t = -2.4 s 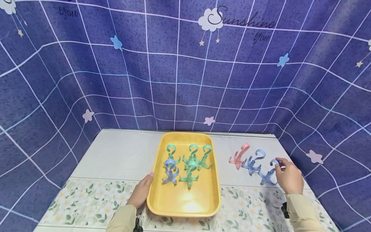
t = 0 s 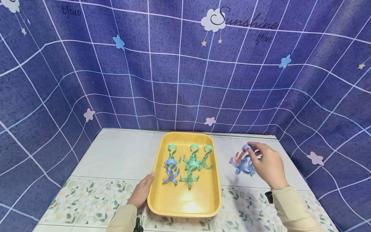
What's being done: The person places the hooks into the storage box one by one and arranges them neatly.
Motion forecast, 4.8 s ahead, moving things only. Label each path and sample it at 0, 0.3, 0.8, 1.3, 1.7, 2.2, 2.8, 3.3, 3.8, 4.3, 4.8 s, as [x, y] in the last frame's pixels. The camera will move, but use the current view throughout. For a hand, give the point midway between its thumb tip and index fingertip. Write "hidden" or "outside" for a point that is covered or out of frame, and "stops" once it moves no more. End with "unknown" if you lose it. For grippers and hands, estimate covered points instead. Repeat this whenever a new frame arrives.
blue plastic multi-prong hook: [243, 162] [235, 161] [224, 162] [215, 163] [210, 165] [207, 169] [206, 174] stops
right hand: [245, 146] [237, 146] [225, 148] [215, 149] [210, 152] [208, 157] [207, 162] [206, 163] stops

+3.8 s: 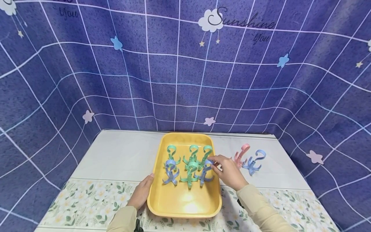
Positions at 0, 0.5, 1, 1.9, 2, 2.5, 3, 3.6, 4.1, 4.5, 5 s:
right hand: [205, 163] [205, 165] [206, 165] [213, 162] [216, 161] [234, 155] [249, 152] [256, 152] stops

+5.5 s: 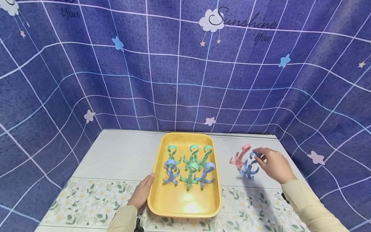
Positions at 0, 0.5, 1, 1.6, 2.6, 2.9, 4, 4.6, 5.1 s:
blue plastic multi-prong hook: [250, 167] [242, 172] [229, 177] [212, 182] [189, 188] [186, 190] [181, 190] stops
right hand: [250, 155] [241, 158] [227, 164] [211, 168] [187, 175] [183, 177] [178, 180] [177, 181] [184, 179]

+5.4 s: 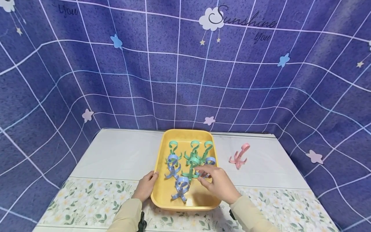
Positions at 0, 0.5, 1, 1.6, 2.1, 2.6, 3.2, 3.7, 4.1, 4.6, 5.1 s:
pink plastic multi-prong hook: [239, 157] [239, 157] [239, 157] [239, 157] [241, 157] [240, 157] [242, 160] [243, 162] [243, 167] [241, 169] [230, 170]
right hand: [192, 174] [209, 169] [227, 159] [241, 153] [243, 146] [242, 147] [242, 150] [241, 153] [240, 154] [239, 154] [227, 156]

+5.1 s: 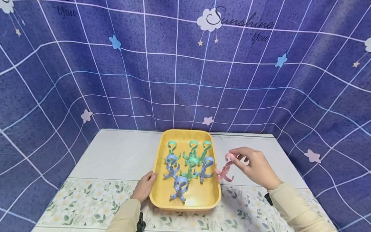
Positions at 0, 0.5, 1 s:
pink plastic multi-prong hook: [225, 169] [211, 178] [203, 187]
right hand: [225, 155] [211, 165] [201, 176]

